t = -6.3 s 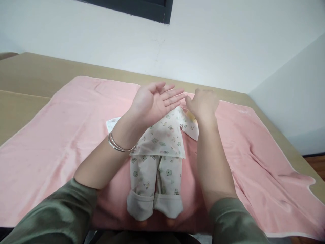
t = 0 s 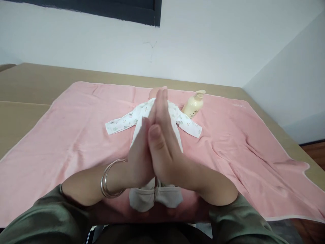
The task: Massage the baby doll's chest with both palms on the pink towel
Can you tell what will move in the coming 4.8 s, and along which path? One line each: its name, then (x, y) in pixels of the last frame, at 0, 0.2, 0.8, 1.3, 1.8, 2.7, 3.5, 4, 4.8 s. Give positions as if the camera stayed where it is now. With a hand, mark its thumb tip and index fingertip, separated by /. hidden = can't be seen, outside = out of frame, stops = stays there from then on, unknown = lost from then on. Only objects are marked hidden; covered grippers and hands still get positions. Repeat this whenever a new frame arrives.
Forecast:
baby doll in white patterned pajamas: hidden (163, 139) (156, 145) stops
left hand: (150, 114)/(172, 114) (130, 91)/(143, 82) (145, 105)/(150, 98) (147, 107)/(154, 103) (147, 107)/(153, 103) (149, 103)/(154, 107) (150, 105)/(153, 103) (150, 106)/(154, 103) (152, 105)/(157, 104)
right hand: (153, 121)/(158, 81) (121, 142)/(124, 99) (159, 105)/(165, 101) (156, 108)/(156, 100) (157, 107)/(155, 101) (154, 115)/(157, 104) (156, 110)/(157, 101) (160, 106)/(163, 102) (155, 111)/(156, 102)

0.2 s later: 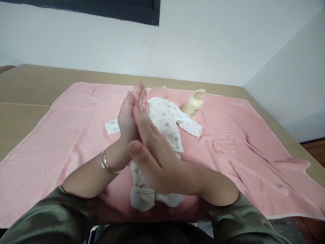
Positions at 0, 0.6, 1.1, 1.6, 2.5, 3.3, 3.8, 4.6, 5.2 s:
baby doll in white patterned pajamas: (164, 139) (156, 145) stops
left hand: (130, 91)/(143, 82) (145, 105)/(150, 98) (147, 107)/(154, 103) (148, 107)/(153, 103) (150, 102)/(154, 106) (150, 105)/(153, 102) (151, 106)/(155, 103) (152, 105)/(157, 104) (150, 102)/(154, 102)
right hand: (122, 141)/(125, 99) (159, 105)/(165, 100) (156, 108)/(156, 100) (157, 107)/(155, 101) (154, 114)/(157, 103) (156, 110)/(157, 101) (160, 106)/(163, 102) (155, 111)/(156, 101) (154, 113)/(158, 103)

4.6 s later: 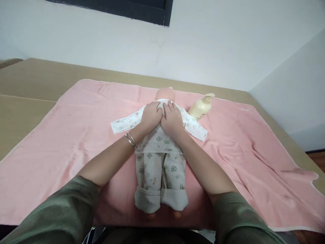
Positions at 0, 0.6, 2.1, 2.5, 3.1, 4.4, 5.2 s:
left hand: (159, 107)/(163, 105) (157, 104)/(160, 104) (158, 108)/(158, 113) (160, 112)/(159, 116) (161, 108)/(159, 112) (164, 114)/(160, 111) (162, 120)/(162, 116)
right hand: (162, 113)/(163, 103) (161, 115)/(164, 104) (164, 114)/(163, 107) (166, 111)/(168, 107) (165, 110)/(167, 109) (167, 109)/(167, 110) (167, 109)/(170, 106)

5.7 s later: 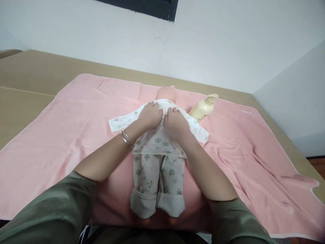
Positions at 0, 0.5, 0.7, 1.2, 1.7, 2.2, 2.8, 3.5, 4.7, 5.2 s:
left hand: (159, 108)/(158, 107) (159, 116)/(160, 122) (160, 110)/(162, 112) (161, 109)/(162, 104) (161, 109)/(161, 103) (164, 119)/(164, 111) (161, 108)/(162, 106) unknown
right hand: (167, 117)/(167, 112) (168, 113)/(169, 114) (169, 117)/(168, 120) (169, 107)/(169, 106) (167, 108)/(172, 104) (167, 108)/(171, 104) (168, 112)/(167, 111) (169, 110)/(169, 107) (163, 116)/(168, 107) (167, 109)/(172, 108)

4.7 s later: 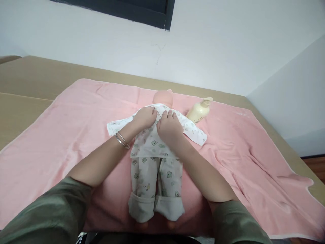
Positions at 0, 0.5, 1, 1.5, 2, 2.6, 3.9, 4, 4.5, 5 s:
left hand: (155, 110)/(155, 116) (158, 117)/(158, 123) (159, 113)/(158, 118) (159, 111)/(158, 113) (159, 116)/(162, 116) (161, 117)/(162, 116) (160, 112)/(159, 108) (159, 112)/(158, 107) (151, 103)/(154, 100) (151, 101)/(154, 98)
right hand: (161, 119)/(165, 110) (165, 112)/(169, 111) (165, 116)/(165, 116) (164, 115)/(169, 109) (164, 115)/(167, 109) (166, 113)/(167, 110) (164, 114)/(165, 110) (164, 112)/(165, 108) (158, 116)/(157, 106) (158, 115)/(158, 102)

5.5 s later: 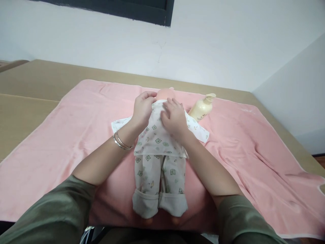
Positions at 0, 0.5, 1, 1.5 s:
left hand: (154, 100)/(157, 95) (174, 75)/(178, 82) (199, 74)/(207, 87) (176, 89)/(180, 100)
right hand: (161, 112)/(160, 104) (196, 90)/(195, 75) (196, 91)/(200, 89) (197, 94)/(197, 95)

